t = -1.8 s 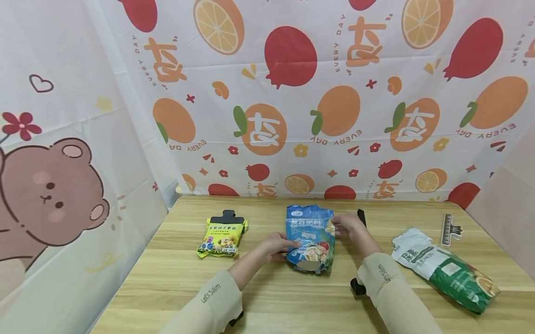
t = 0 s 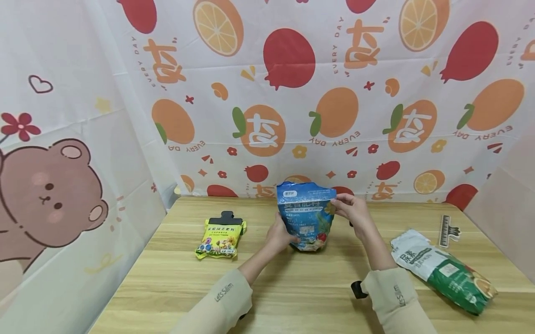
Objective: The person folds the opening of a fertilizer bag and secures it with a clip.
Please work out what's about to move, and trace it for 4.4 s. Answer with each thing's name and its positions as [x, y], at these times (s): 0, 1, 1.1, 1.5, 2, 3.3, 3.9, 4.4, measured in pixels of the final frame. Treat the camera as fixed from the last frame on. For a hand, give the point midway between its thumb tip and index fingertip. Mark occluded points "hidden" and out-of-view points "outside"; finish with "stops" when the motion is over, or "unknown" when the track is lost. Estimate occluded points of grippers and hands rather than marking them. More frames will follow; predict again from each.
blue fertilizer bag: [306, 218] [309, 221] [309, 221] [309, 222] [308, 222] [309, 228] stops
left hand: [277, 225] [277, 207] [277, 207] [277, 209] [273, 201] [278, 209] [284, 210] [295, 209]
right hand: [320, 199] [319, 207] [319, 208] [321, 204] [316, 205] [316, 209] [309, 209] [300, 209]

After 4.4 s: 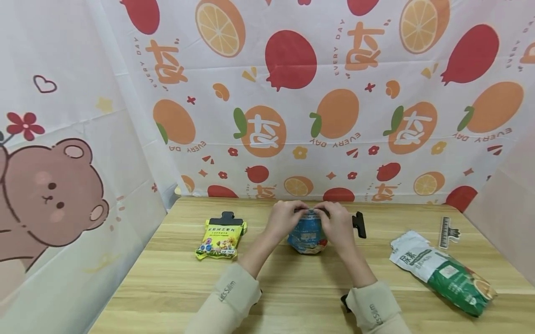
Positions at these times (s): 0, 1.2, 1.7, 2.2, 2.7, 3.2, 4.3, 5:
left hand: [296, 210] [282, 217] [283, 214] [290, 213] [292, 214] [293, 211] [273, 214] [274, 213]
right hand: [300, 210] [320, 214] [312, 211] [302, 213] [298, 213] [296, 211] [323, 210] [329, 201]

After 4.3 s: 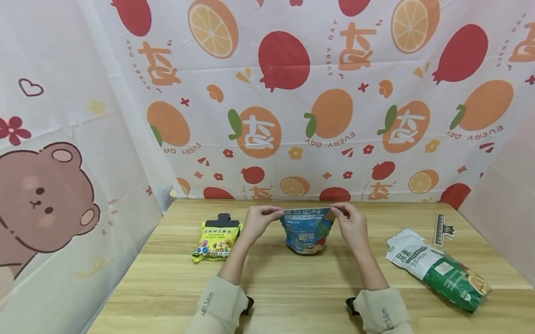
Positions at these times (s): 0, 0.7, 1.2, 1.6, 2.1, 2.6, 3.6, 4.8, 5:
black bag clip: [355, 223] [355, 223] [355, 223] [355, 223] [351, 220] [358, 222] [346, 201] [303, 202] [303, 204]
right hand: [318, 207] [324, 199] [335, 203] [335, 219] [340, 226] [349, 224] [336, 198] [295, 201] [294, 202]

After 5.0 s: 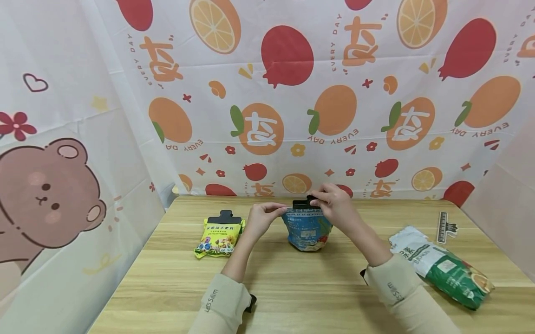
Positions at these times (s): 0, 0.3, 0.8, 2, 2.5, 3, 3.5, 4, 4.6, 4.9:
left hand: [272, 208] [273, 209] [273, 209] [274, 209] [272, 210] [274, 210] [285, 231] [285, 230] [283, 235] [282, 235]
right hand: [296, 199] [295, 202] [294, 203] [292, 205] [301, 201] [316, 213] [317, 212] [316, 211] [313, 213] [312, 218]

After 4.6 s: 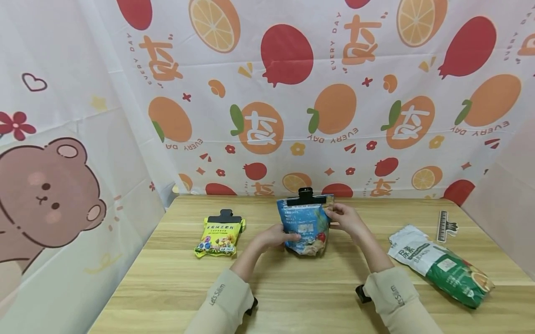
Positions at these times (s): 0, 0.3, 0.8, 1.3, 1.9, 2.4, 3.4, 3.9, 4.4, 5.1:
blue fertilizer bag: [304, 227] [304, 226] [304, 225] [303, 226] [298, 237] [298, 240] [294, 242] [280, 243] [276, 243] [275, 243]
black bag clip: [306, 197] [306, 196] [306, 194] [304, 197] [298, 211] [297, 216] [295, 217] [283, 218] [278, 219] [278, 218]
left hand: [283, 234] [281, 234] [281, 236] [279, 238] [275, 244] [270, 247] [269, 246] [253, 246] [246, 246] [244, 244]
right hand: [313, 212] [312, 217] [310, 218] [308, 222] [304, 234] [303, 237] [299, 237] [282, 239] [278, 239] [278, 240]

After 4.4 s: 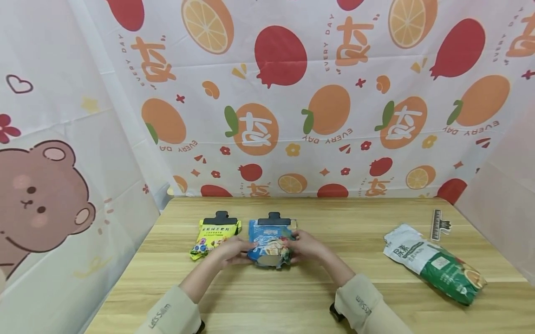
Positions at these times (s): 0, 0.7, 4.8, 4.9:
green and white fertilizer bag: [434, 263] [434, 263] [395, 259] [392, 257]
left hand: [242, 247] [240, 246] [379, 266] [375, 262]

